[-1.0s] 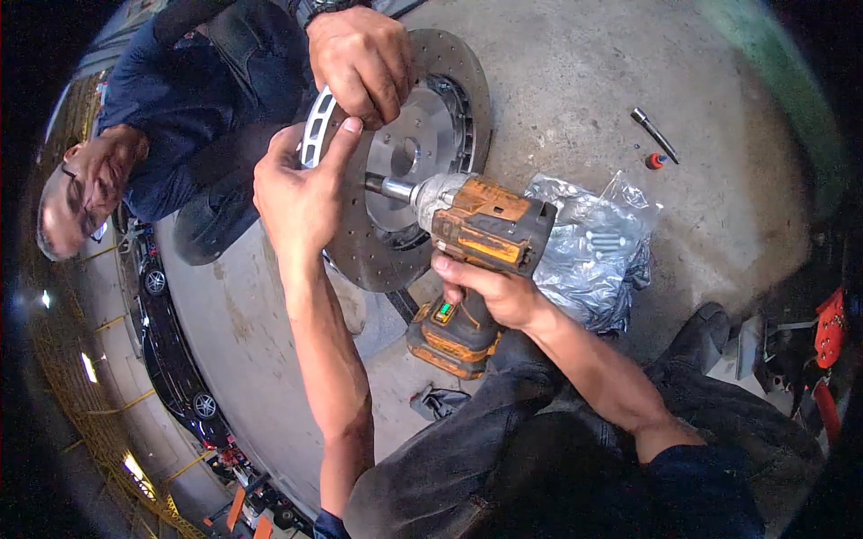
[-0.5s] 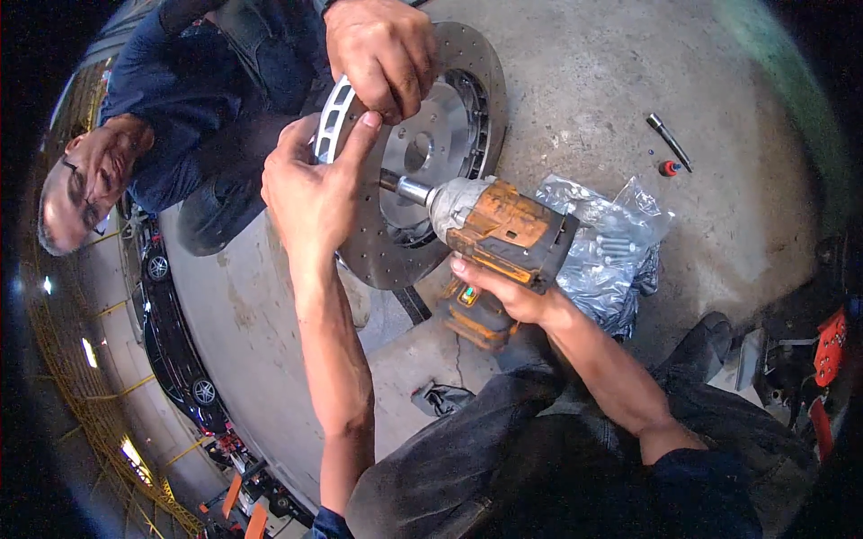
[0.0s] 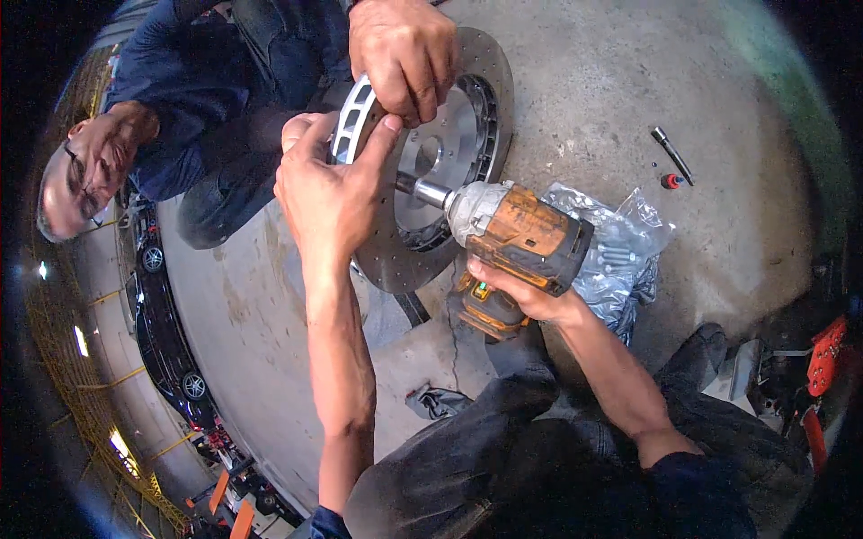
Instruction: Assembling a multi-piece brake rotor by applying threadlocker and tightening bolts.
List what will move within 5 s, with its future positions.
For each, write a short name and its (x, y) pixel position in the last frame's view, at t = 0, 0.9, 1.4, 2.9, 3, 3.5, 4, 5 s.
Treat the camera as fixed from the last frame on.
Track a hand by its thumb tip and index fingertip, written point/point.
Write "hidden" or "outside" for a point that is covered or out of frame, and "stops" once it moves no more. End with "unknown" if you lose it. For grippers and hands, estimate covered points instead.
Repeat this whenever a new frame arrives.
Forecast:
orange and black cordless impact wrench: (512, 245) (517, 241) (512, 240) (507, 227) (520, 213) (540, 226) (537, 198) (512, 202)
left hand: (393, 126)/(351, 131) (396, 123)/(351, 129) (390, 120)/(356, 129) (390, 126)/(356, 126) (398, 128)/(362, 119) (383, 119)/(362, 81) (376, 120)/(345, 76) (382, 146)/(368, 79)
right hand: (469, 268)/(469, 244) (476, 265)/(473, 239) (474, 274)/(468, 243) (503, 243)/(483, 212) (501, 247)/(486, 216) (526, 262)/(518, 217) (501, 230)/(499, 186) (464, 214)/(467, 212)

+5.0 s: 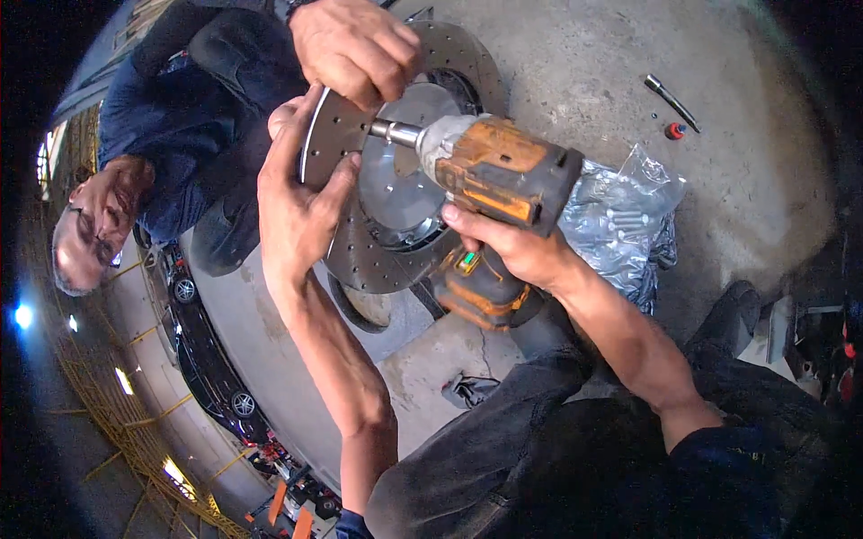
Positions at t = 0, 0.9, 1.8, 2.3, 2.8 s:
orange and black cordless impact wrench: (494, 186) (512, 191) (508, 197) (570, 154) (541, 136)
left hand: (351, 157)/(322, 95) (356, 179)/(328, 105) (352, 181)/(325, 108) (347, 149)/(316, 98) (364, 144)/(333, 89)
right hand: (445, 207)/(450, 204) (466, 216)/(472, 216) (463, 225)/(460, 202) (532, 170)/(516, 146) (501, 153)/(486, 134)

